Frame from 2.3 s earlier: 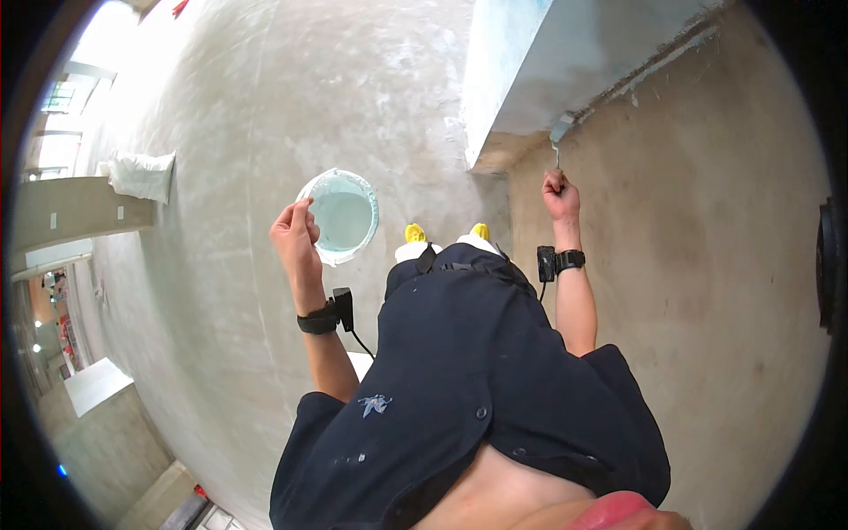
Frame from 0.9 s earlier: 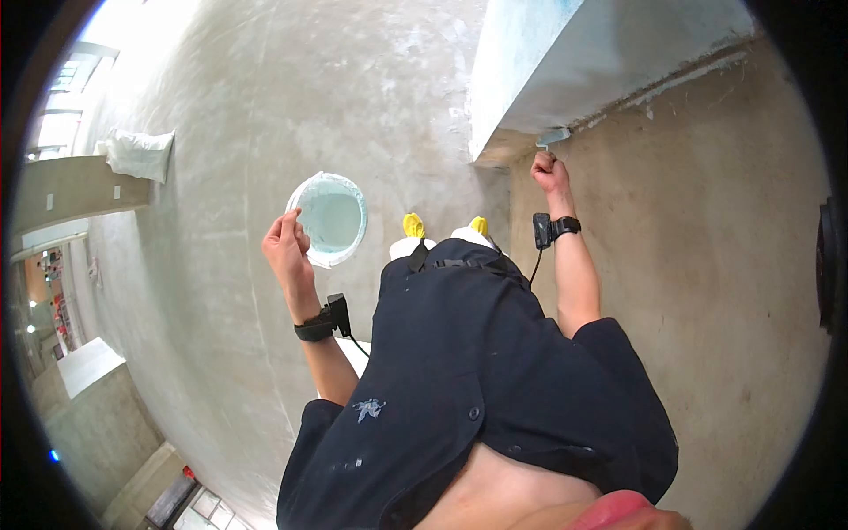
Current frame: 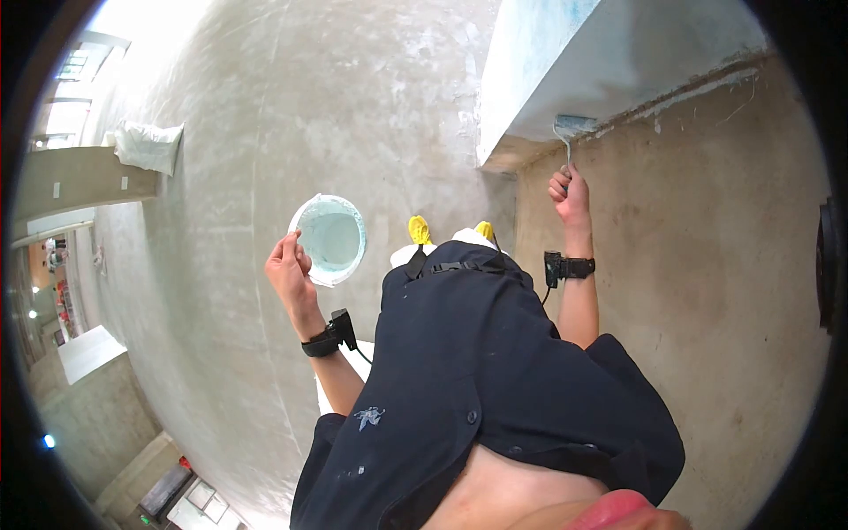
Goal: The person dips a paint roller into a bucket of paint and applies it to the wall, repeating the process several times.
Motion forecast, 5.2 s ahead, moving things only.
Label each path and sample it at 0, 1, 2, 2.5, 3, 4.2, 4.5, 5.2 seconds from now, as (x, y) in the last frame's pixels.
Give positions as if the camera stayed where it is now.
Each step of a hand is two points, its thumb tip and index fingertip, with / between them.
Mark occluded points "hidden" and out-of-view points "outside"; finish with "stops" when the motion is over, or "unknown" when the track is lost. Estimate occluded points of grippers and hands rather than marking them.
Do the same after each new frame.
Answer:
small blue paint roller: (568, 139) (583, 125) (602, 104) (561, 129) (582, 111) (653, 103) (698, 99) (581, 127)
left hand: (292, 234)/(299, 232) (287, 240)/(294, 237) (295, 249)/(301, 249) (295, 250)/(301, 250) (295, 253)/(301, 253) (296, 242)/(302, 242) (300, 236)/(306, 237) (300, 236)/(307, 237)
right hand: (570, 161)/(569, 175) (589, 145)/(593, 154) (614, 132)/(625, 143) (562, 135)/(571, 139) (590, 124)/(601, 130) (667, 142)/(670, 157) (712, 165)/(713, 187) (597, 145)/(609, 157)

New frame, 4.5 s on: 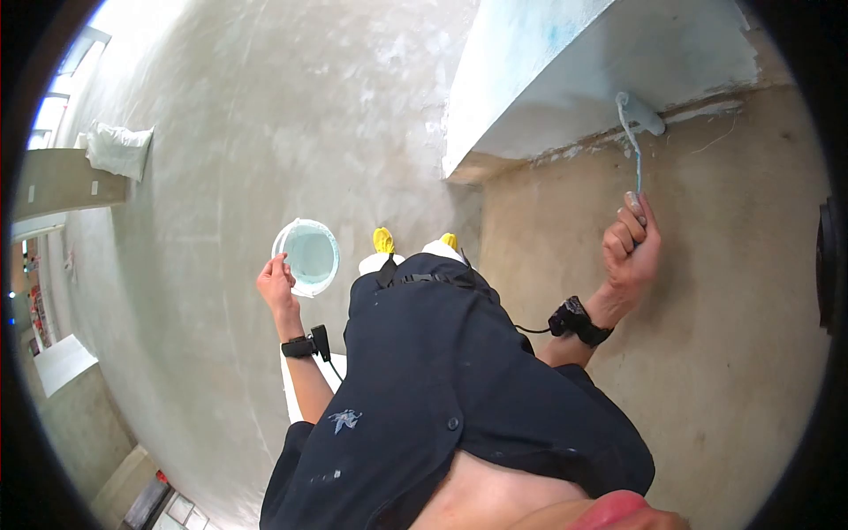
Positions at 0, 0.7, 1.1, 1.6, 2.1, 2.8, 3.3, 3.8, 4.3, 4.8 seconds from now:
white paint bucket: (307, 257) (305, 257) (306, 257) (306, 261) (309, 269) (307, 257) (304, 285) (302, 297) (303, 256) (304, 277)
small blue paint roller: (635, 140) (532, 157) (609, 141) (718, 120) (656, 104) (545, 153) (503, 161) (538, 146) (529, 162) (485, 150)
left hand: (280, 255)/(285, 255) (280, 255)/(286, 255) (282, 254)/(288, 254) (289, 252)/(295, 253) (287, 258)/(293, 260) (283, 260)/(290, 260) (271, 304)/(277, 302) (269, 309)/(274, 308) (272, 270)/(278, 267) (273, 293)/(279, 290)
right hand: (643, 196)/(641, 215) (545, 173)/(556, 184) (617, 185)/(617, 207) (695, 189)/(673, 227) (632, 163)/(608, 193) (546, 180)/(545, 200) (500, 159)/(501, 166) (546, 165)/(550, 177) (542, 186)/(544, 199) (496, 158)/(501, 168)

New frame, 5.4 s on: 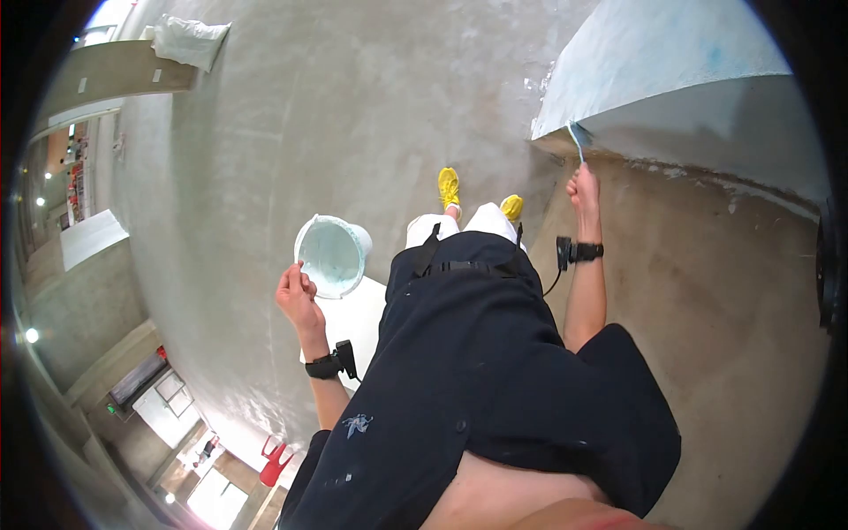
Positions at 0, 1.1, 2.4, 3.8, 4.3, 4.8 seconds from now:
white paint bucket: (331, 256) (334, 242) stops
small blue paint roller: (579, 144) (564, 144) (617, 171) (616, 167) (616, 175) (582, 167)
left hand: (295, 266)/(301, 263) (293, 261)/(300, 257) (296, 247)/(301, 245) stops
right hand: (582, 162)/(582, 176) (570, 154)/(567, 163) (618, 189)/(612, 200) (621, 184)/(612, 196) (619, 190)/(613, 201) (591, 180)/(591, 182)

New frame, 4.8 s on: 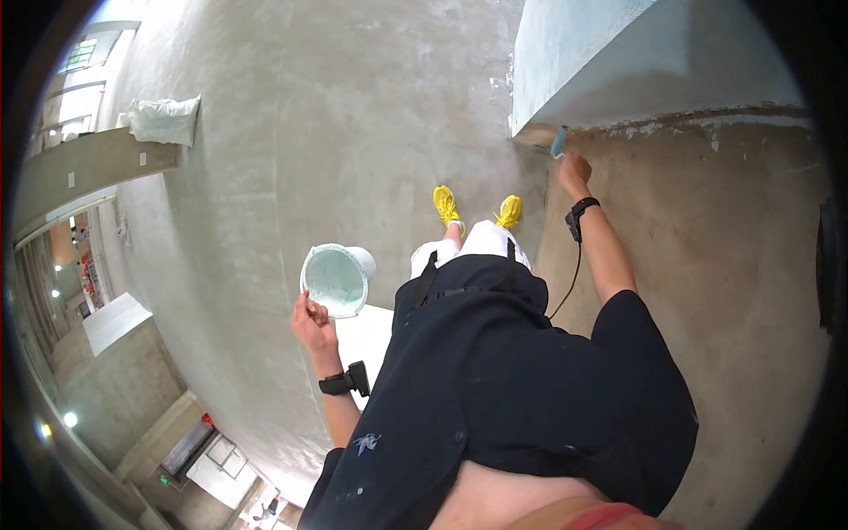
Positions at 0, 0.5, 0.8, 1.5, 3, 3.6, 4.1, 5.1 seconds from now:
white paint bucket: (337, 278) (336, 280) (337, 279) (333, 259) (358, 256) (351, 235) (368, 217) (372, 214)
small blue paint roller: (558, 148) (570, 150) (565, 133) (562, 150) (386, 229) (416, 218) (398, 228) (411, 207)
left hand: (301, 296)/(307, 291) (302, 298)/(309, 292) (300, 301)/(307, 297) (308, 259)/(318, 254) (338, 234)/(356, 232) (342, 215)/(355, 204) (350, 196)/(363, 190) (327, 186)/(343, 179)
right hand: (569, 158)/(570, 160) (584, 165)/(587, 174) (576, 147)/(571, 154) (578, 179)/(579, 195) (409, 240)/(456, 250) (460, 195)/(465, 241) (428, 224)/(453, 249) (483, 263)/(497, 263)

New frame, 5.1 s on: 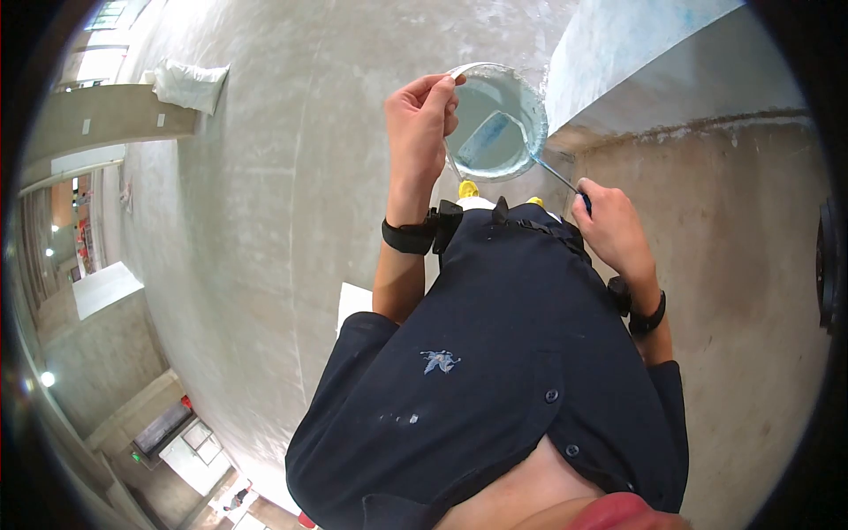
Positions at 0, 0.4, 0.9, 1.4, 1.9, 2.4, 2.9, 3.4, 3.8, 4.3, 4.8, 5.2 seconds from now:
white paint bucket: (490, 121) (486, 122) (482, 116) (466, 103) (475, 100) (488, 103) (494, 100) (511, 87) (510, 110) (500, 128) (534, 129) (525, 157)
small blue paint roller: (511, 136) (509, 135) (508, 133) (515, 125) (521, 124) (529, 127) (547, 99) (535, 113) (552, 110) (534, 119) (557, 140) (542, 180)
left hand: (452, 79)/(465, 81) (449, 81)/(462, 82) (439, 77)/(451, 75) (422, 69)/(436, 64) (429, 69)/(445, 64) (436, 64)/(452, 59) (447, 63)/(465, 60) (463, 55)/(484, 53) (472, 74)/(492, 74) (476, 83)/(498, 82) (504, 99)/(525, 102) (499, 109)/(519, 116)
right hand: (581, 198)/(590, 203) (571, 199)/(576, 196) (570, 197)/(565, 163) (578, 193)/(578, 149) (580, 191)/(574, 156) (576, 183)/(591, 192) (591, 177)/(600, 197) (587, 181)/(599, 200) (591, 181)/(604, 203) (591, 178)/(604, 198) (589, 209)/(594, 226) (553, 246)/(553, 260)

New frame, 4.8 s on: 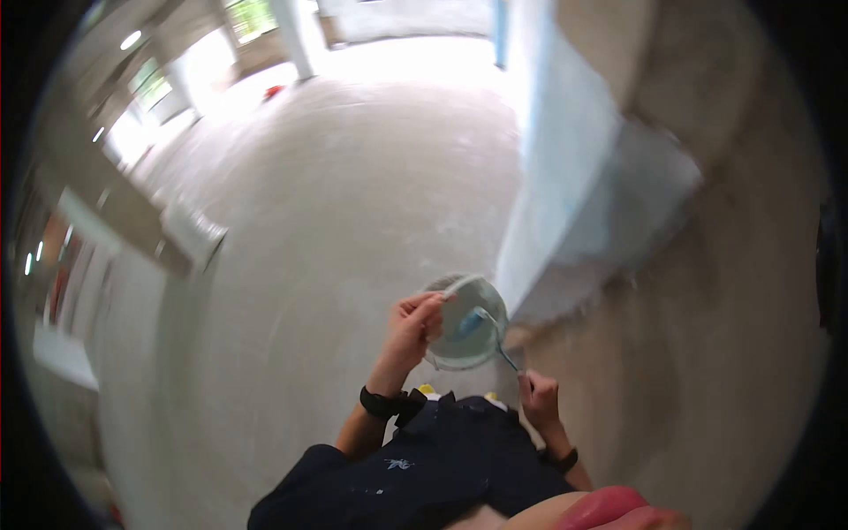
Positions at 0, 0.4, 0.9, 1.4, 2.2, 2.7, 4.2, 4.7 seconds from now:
white paint bucket: (464, 321) (461, 342) (462, 353) (470, 353) (466, 333) (475, 318) (409, 322) (416, 317)
small blue paint roller: (490, 329) (482, 362) (482, 376) (475, 377) (504, 342) (491, 342) (540, 328) (537, 328)
left hand: (443, 302)/(457, 303) (441, 310)/(455, 314) (460, 322)/(471, 331) (462, 320)/(473, 329) (457, 304)/(466, 311) (469, 292)/(477, 299) (387, 300)/(392, 305) (389, 295)/(394, 300)
right hand: (521, 375)/(529, 388) (496, 410)/(499, 422) (483, 430)/(479, 441) (484, 426)/(481, 437) (515, 395)/(508, 412) (504, 388)/(500, 405) (546, 341)/(540, 348) (543, 334)/(537, 335)

